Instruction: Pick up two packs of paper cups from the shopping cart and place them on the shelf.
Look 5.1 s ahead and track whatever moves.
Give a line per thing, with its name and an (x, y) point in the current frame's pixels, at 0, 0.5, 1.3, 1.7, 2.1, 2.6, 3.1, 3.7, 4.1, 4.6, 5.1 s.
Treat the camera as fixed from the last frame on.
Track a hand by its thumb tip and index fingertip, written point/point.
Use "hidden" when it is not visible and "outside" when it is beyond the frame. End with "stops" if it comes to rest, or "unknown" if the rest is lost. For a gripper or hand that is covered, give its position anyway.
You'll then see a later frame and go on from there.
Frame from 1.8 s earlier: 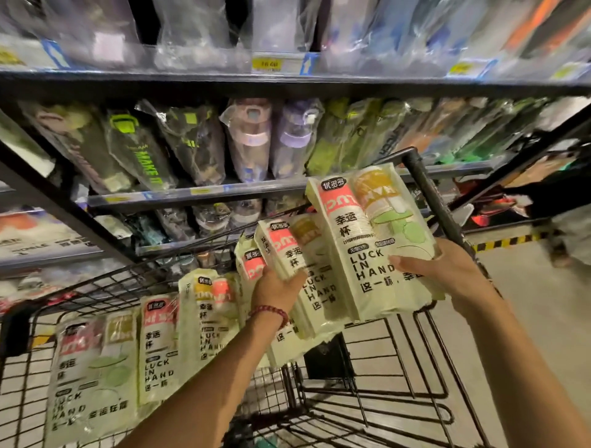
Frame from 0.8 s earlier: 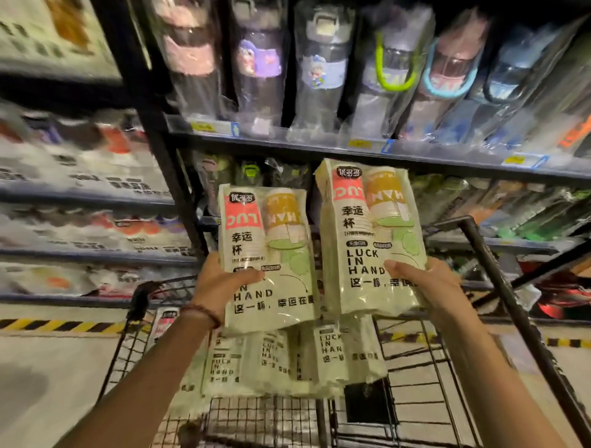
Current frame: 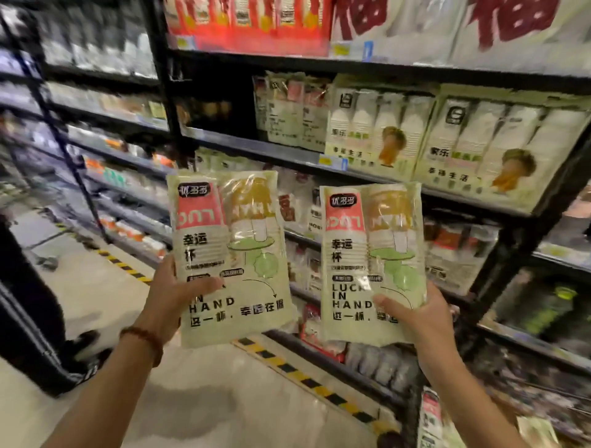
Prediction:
green pack of paper cups: (231, 254) (190, 183) (232, 111) (248, 102) (263, 107) (270, 111) (274, 113) (277, 113) (278, 111) (267, 106) hidden
green pack of paper cups: (373, 263) (296, 185) (285, 120) (286, 105) (294, 106) (303, 112) (306, 114) (310, 114) (309, 113) (303, 111) hidden
left hand: (222, 288)/(216, 252) (181, 201)/(179, 184) (223, 118)/(229, 114) (241, 107)/(245, 102) (257, 115)/(255, 107) (263, 124)/(263, 118) (266, 131)/(264, 123) (269, 129)/(262, 124) (271, 128)/(262, 124) (263, 117)/(257, 101) (313, 263)/(330, 253)
right hand: (370, 299)/(392, 274) (294, 210)/(314, 198) (286, 139)/(300, 131) (287, 122)/(302, 117) (292, 122)/(312, 118) (300, 129)/(322, 124) (301, 138)/(325, 131) (313, 140)/(323, 130) (316, 137)/(324, 126) (308, 137)/(319, 129) (337, 318)/(357, 316)

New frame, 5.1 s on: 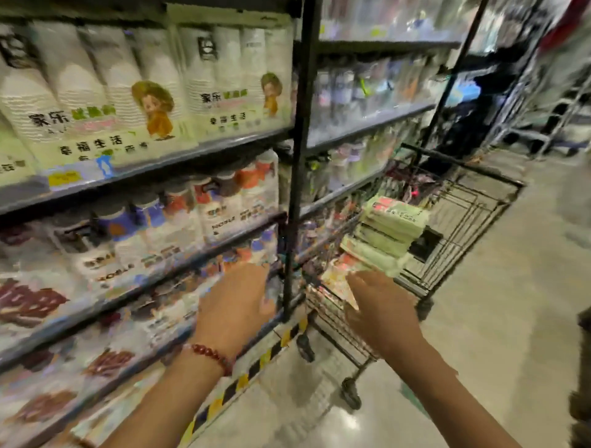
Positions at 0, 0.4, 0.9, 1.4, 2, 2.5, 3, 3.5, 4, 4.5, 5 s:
green pack of paper cups: (369, 255) (369, 255) (369, 255) (369, 255) (369, 255) (371, 257) (377, 244) (409, 225) (463, 264) (470, 344) outside
green pack of paper cups: (395, 216) (395, 216) (395, 216) (395, 216) (396, 219) (399, 219) (411, 213) (440, 210) (453, 239) (420, 272) (301, 362)
left hand: (276, 292)/(271, 266) (431, 334)/(423, 316) (427, 270)/(416, 259) (413, 252)/(400, 247) (393, 245)/(373, 248) (387, 255)/(364, 267) (393, 248)/(382, 255) (438, 231)/(415, 236) (502, 267)/(472, 279) (521, 350)/(485, 364) outside
right hand: (351, 300)/(350, 282) (494, 365)/(489, 341) (465, 267)/(459, 265) (448, 239)/(444, 235) (415, 210)/(412, 204) (409, 213)/(407, 211) (424, 209)/(419, 204) (465, 205)/(452, 202) (482, 234)/(471, 225) (459, 268)/(445, 253) (360, 377)/(341, 350)

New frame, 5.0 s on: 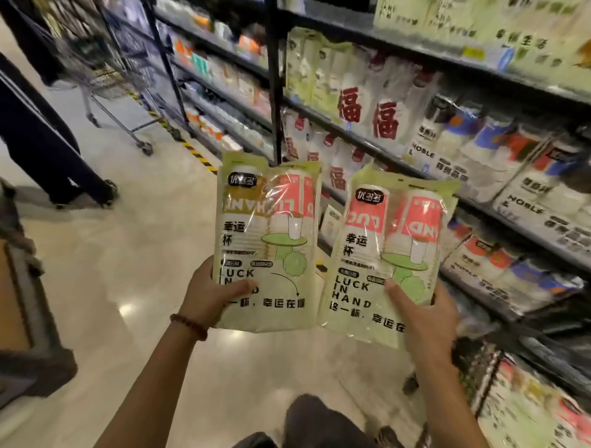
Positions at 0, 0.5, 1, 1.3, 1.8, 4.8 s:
green pack of paper cups: (266, 244) (272, 66) outside outside outside outside
green pack of paper cups: (388, 254) (357, 87) outside outside outside outside
left hand: (255, 287)/(248, 262) (262, 94)/(261, 89) outside outside outside outside
right hand: (386, 284)/(406, 269) (355, 106)/(373, 101) (346, 18)/(359, 12) outside outside outside

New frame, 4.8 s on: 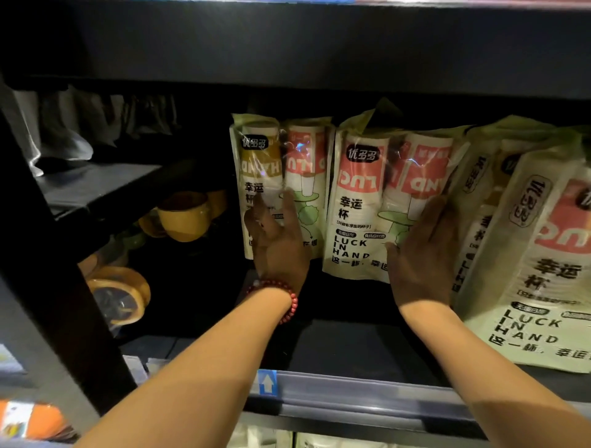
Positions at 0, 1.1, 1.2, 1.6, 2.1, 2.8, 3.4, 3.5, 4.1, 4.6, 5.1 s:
green pack of paper cups: (282, 188) (272, 177) (269, 177) (272, 175) (271, 175) (268, 180) stops
green pack of paper cups: (388, 201) (384, 196) (384, 194) (380, 193) (377, 192) (369, 200) stops
left hand: (308, 244)/(282, 188) (309, 228)/(294, 174) (309, 226)/(292, 174) (303, 229)/(301, 179) (282, 232)/(296, 184) (345, 331)/(333, 280) unknown
right hand: (394, 241)/(447, 202) (378, 225)/(442, 184) (381, 225)/(441, 184) (378, 227)/(421, 179) (360, 239)/(400, 180) (466, 419)/(469, 367) unknown

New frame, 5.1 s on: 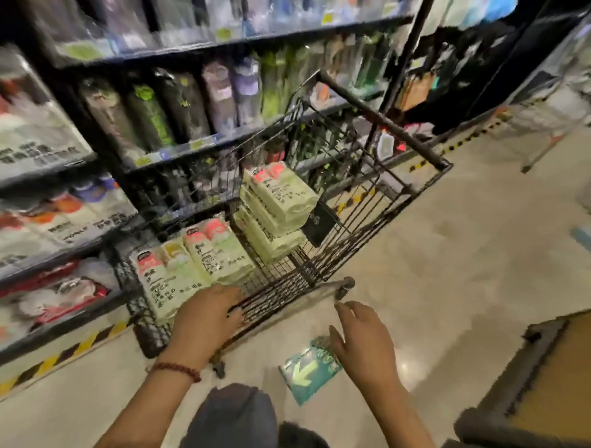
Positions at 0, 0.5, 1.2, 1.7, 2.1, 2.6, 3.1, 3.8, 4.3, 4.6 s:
green pack of paper cups: (218, 250) (218, 250) (218, 250) (227, 249) (229, 246) (199, 217) outside hidden hidden hidden
green pack of paper cups: (281, 191) (281, 191) (281, 191) (278, 197) (276, 200) (262, 169) (151, 116) outside hidden hidden
left hand: (242, 304)/(247, 285) (234, 238)/(223, 223) (224, 251)/(190, 252) (240, 247)/(226, 260) (240, 243)/(226, 257) (211, 212)/(196, 224) (42, 240)/outside unknown
right hand: (333, 346)/(339, 323) (304, 206)/(303, 197) (281, 190)/(293, 181) (278, 199)/(285, 196) (278, 203)/(281, 198) (272, 174)/(270, 164) (169, 139)/(170, 98) outside unknown

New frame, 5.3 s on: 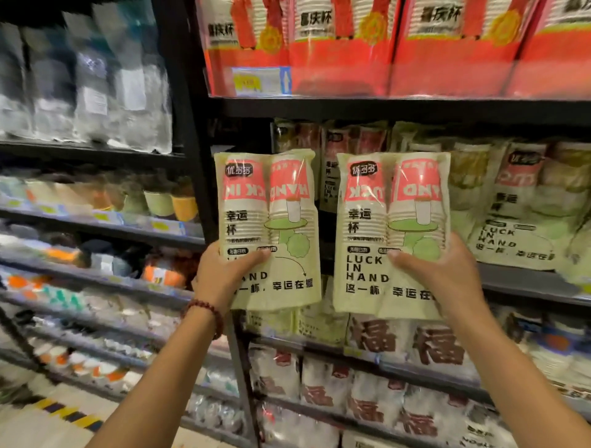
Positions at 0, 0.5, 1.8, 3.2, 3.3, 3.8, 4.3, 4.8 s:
green pack of paper cups: (269, 230) (274, 186) (288, 169) (298, 163) (298, 163) (298, 168) (298, 168) hidden
green pack of paper cups: (392, 235) (355, 186) (350, 177) (356, 172) (356, 171) (349, 180) (349, 180) hidden
left hand: (270, 255)/(262, 244) (275, 199)/(270, 194) (287, 196)/(281, 190) (319, 184)/(278, 173) (318, 188)/(277, 172) (307, 209)/(295, 204) (340, 381)/(356, 351) outside
right hand: (386, 253)/(413, 227) (356, 203)/(367, 185) (341, 195)/(381, 187) (325, 187)/(375, 156) (325, 188)/(374, 156) (346, 213)/(359, 204) outside outside

